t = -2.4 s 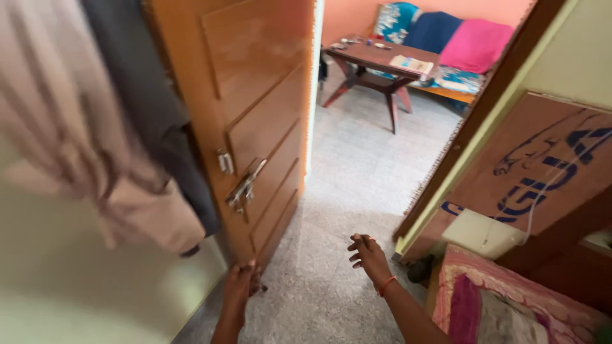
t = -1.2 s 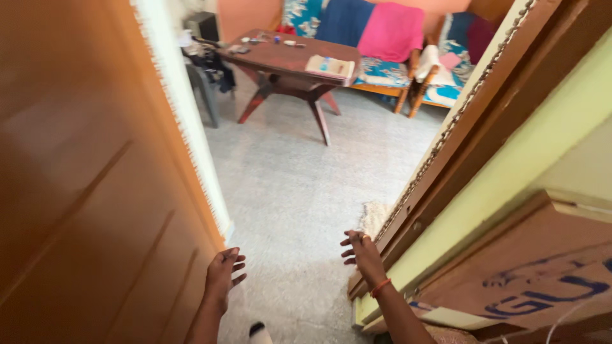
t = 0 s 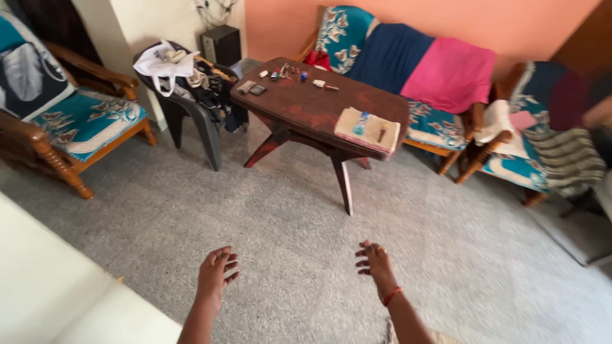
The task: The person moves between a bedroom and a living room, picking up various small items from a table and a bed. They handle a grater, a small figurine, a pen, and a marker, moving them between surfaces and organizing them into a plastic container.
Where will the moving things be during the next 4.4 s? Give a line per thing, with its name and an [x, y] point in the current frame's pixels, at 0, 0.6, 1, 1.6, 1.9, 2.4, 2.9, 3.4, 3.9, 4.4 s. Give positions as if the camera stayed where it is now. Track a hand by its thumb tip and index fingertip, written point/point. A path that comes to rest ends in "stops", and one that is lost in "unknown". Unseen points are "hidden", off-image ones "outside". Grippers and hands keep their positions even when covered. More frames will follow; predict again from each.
left hand: [226, 252]/[230, 250] [276, 178]/[277, 184] [274, 147]/[276, 151] [253, 132]/[255, 135] [271, 137]/[272, 139] [281, 103]/[279, 106] [288, 97]/[283, 91] [292, 87]/[286, 90] [286, 72]/[282, 77] [285, 73]/[280, 76]
right hand: [367, 243]/[359, 247] [366, 174]/[361, 182] [343, 149]/[341, 157] [336, 108]/[334, 117] [331, 96]/[328, 104] [328, 107]/[330, 114] [301, 104]/[318, 94] stops

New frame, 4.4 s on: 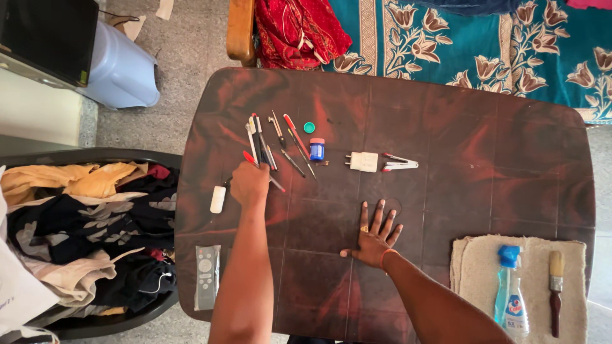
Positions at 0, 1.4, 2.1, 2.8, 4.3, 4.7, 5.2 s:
red-capped clear pen: [265, 173] [269, 146] [291, 205] [282, 254] [364, 295] [423, 300] [356, 278]
red-capped clear pen: [269, 153] [272, 133] [296, 196] [285, 252] [398, 307] [454, 319] [454, 321]
left hand: [264, 163]/[256, 172] [278, 151]/[268, 156] [299, 208]/[303, 212] [282, 234]/[286, 224] [380, 290]/[380, 282] [444, 308]/[440, 301] [367, 273]/[373, 260]
right hand: [339, 256]/[366, 203] [339, 256]/[366, 204] [340, 256]/[366, 203] [340, 251]/[367, 199] [405, 308]/[402, 305] [440, 317]/[434, 310] [442, 309]/[428, 301]

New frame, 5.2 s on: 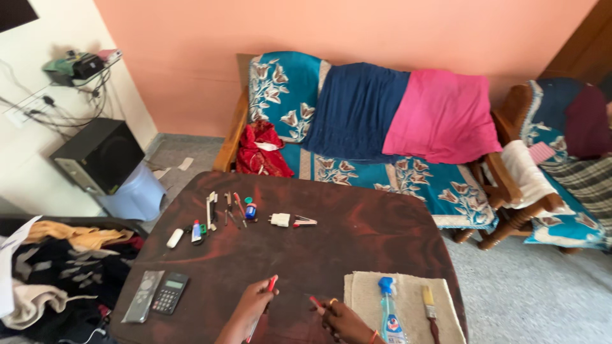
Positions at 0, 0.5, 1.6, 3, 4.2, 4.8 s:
red-capped clear pen: [263, 304] [238, 307] [235, 278] outside hidden hidden
red-capped clear pen: [324, 314] [317, 304] [306, 309] outside hidden hidden
left hand: [270, 296]/[278, 289] [245, 298]/[248, 299] [242, 279]/[249, 279] outside unknown
right hand: [319, 310]/[313, 311] [311, 301]/[308, 303] [305, 305]/[296, 301] outside unknown

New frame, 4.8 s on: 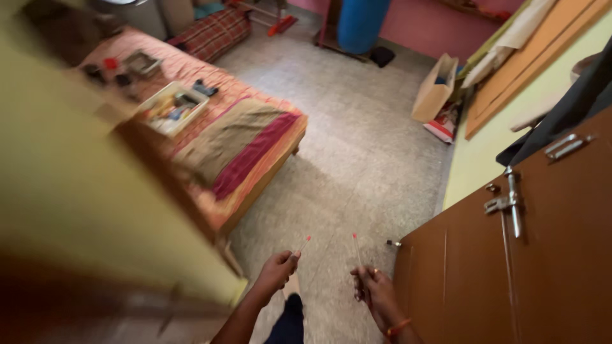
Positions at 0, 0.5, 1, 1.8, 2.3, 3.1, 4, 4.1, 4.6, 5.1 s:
red-capped clear pen: [298, 251] [331, 149] [335, 105] [345, 53] [315, 9] outside outside outside [161, 3] [172, 4]
red-capped clear pen: [359, 258] [380, 178] [391, 108] [402, 53] [360, 4] outside outside outside outside outside
left hand: [298, 252]/[293, 269] [333, 147]/[322, 163] [333, 105]/[333, 118] [349, 49]/[349, 44] [318, 6]/[318, 9] outside outside outside outside/[159, 2] outside/[170, 4]
right hand: [361, 268]/[353, 273] [379, 176]/[377, 172] [392, 100]/[383, 107] [395, 43]/[392, 43] outside outside outside outside outside outside

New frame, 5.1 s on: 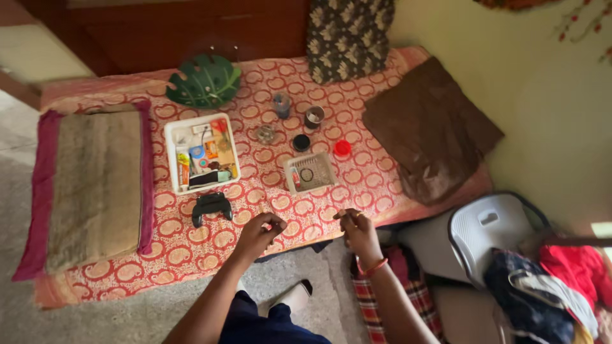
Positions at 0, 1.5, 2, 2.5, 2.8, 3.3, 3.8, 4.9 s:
red-capped clear pen: [269, 226] [266, 164] [270, 153] [280, 159] [287, 155] [308, 95] [285, 95] [279, 102]
red-capped clear pen: [351, 220] [282, 163] [279, 153] [284, 158] [291, 154] [310, 96] [287, 96] [284, 102]
left hand: [282, 227]/[281, 229] [272, 158]/[272, 154] [264, 152]/[263, 149] [264, 149]/[264, 153] [267, 165]/[252, 148] [273, 169]/[247, 144] stops
right hand: [342, 216]/[336, 219] [275, 163]/[280, 162] [267, 158]/[272, 159] [283, 154]/[288, 155] [296, 152]/[298, 151] [309, 102]/[312, 99] [291, 98]/[291, 95] [293, 124]/[291, 120]

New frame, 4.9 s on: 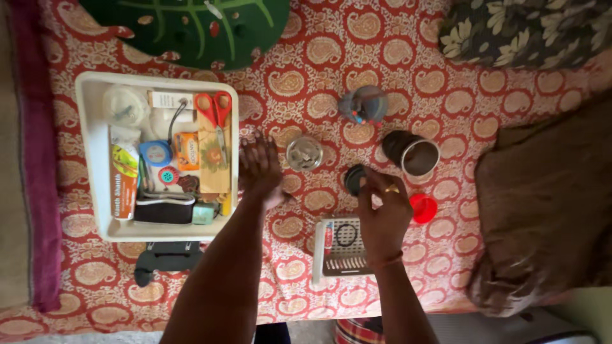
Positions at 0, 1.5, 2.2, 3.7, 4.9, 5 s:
left hand: [293, 201]/[266, 138] outside outside outside unknown
right hand: [367, 185]/[368, 171] outside outside unknown

